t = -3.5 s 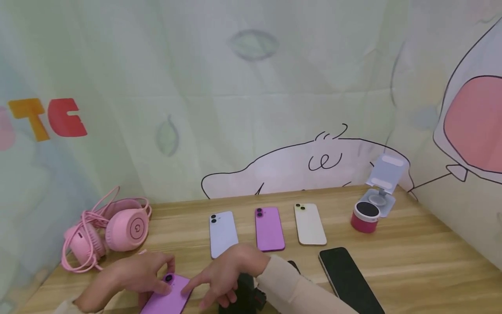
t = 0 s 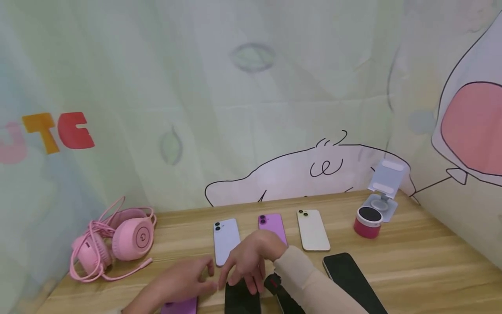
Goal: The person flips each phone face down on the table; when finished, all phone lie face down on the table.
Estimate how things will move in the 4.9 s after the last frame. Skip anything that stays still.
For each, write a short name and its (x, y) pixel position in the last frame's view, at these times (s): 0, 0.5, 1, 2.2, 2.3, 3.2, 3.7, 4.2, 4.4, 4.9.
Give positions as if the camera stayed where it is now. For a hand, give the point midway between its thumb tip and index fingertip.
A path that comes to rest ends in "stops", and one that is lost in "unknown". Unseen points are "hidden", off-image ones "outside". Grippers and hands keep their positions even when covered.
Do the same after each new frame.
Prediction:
blue phone: (242, 301) (242, 301) (242, 301) (239, 298) (239, 298) (220, 295) stops
left hand: (208, 279) (215, 281) (225, 281) (234, 265) (236, 264) (221, 264) (214, 265) (211, 271) (211, 273) (211, 279)
right hand: (217, 283) (224, 276) (228, 284) (227, 265) (227, 264) (222, 273) (223, 290) stops

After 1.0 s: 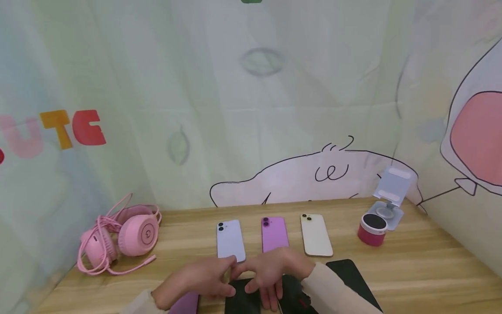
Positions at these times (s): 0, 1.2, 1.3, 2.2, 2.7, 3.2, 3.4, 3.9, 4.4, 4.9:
blue phone: (243, 301) (239, 298) (239, 298) (220, 294) (217, 293) (215, 294) (216, 295) stops
left hand: (227, 281) (236, 266) (237, 264) (223, 264) (216, 265) (212, 270) (213, 273) (213, 278) (210, 278) (210, 283)
right hand: (229, 284) (229, 265) (229, 265) (224, 273) (224, 290) stops

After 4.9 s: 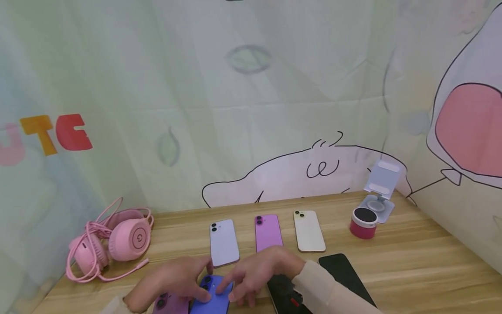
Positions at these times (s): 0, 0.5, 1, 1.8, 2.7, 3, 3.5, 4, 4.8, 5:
left hand: (203, 284) (204, 282) (205, 282) (204, 282) (201, 282) (206, 284) (223, 291) (251, 292) (268, 280) (263, 278)
right hand: (217, 292) (215, 291) (214, 291) (213, 292) (220, 288) (223, 292) (242, 289) (263, 278) (270, 272) (268, 264)

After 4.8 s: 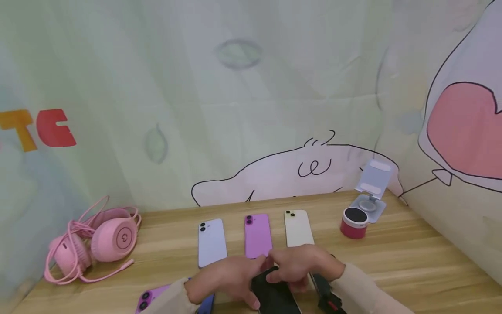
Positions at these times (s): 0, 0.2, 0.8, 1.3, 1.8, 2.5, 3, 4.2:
pale lavender phone: (275, 294) (274, 292) (272, 288) (267, 288) (258, 288) (260, 289) stops
left hand: (256, 282) (250, 279) (265, 257) (264, 256) (252, 270) (252, 278) (255, 282) (257, 280)
right hand: (258, 274) (255, 265) (254, 247) (247, 247) (249, 263) (253, 270) stops

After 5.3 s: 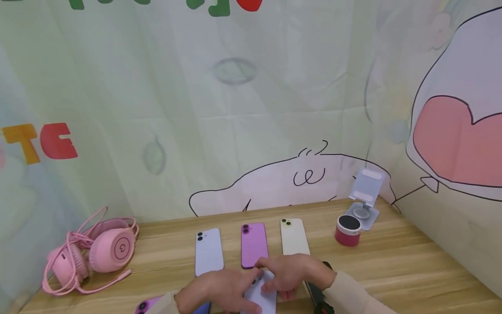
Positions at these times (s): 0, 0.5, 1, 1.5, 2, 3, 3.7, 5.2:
pale lavender phone: (260, 296) (260, 296) (260, 296) (260, 296) (260, 296) (260, 297) (260, 298) (262, 306)
left hand: (253, 287) (253, 288) (253, 288) (254, 288) (253, 288) (254, 287) (253, 290) (287, 293)
right hand: (249, 280) (248, 280) (249, 281) (248, 280) (249, 280) (248, 280) (249, 279) (301, 270)

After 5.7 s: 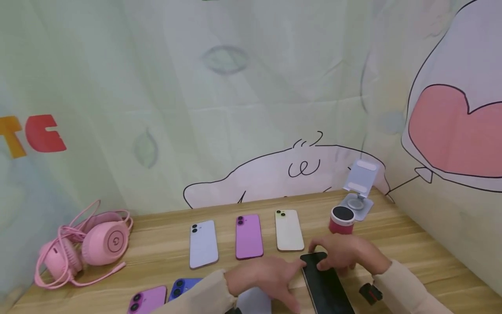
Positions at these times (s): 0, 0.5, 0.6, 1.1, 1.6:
silver-edged phone with black screen: (325, 286) (325, 286) (325, 287) (319, 284) (311, 280)
left hand: (295, 281) (305, 278) (305, 277) (305, 265) (296, 250)
right hand: (304, 260) (304, 259) (303, 259) (297, 251) (283, 238)

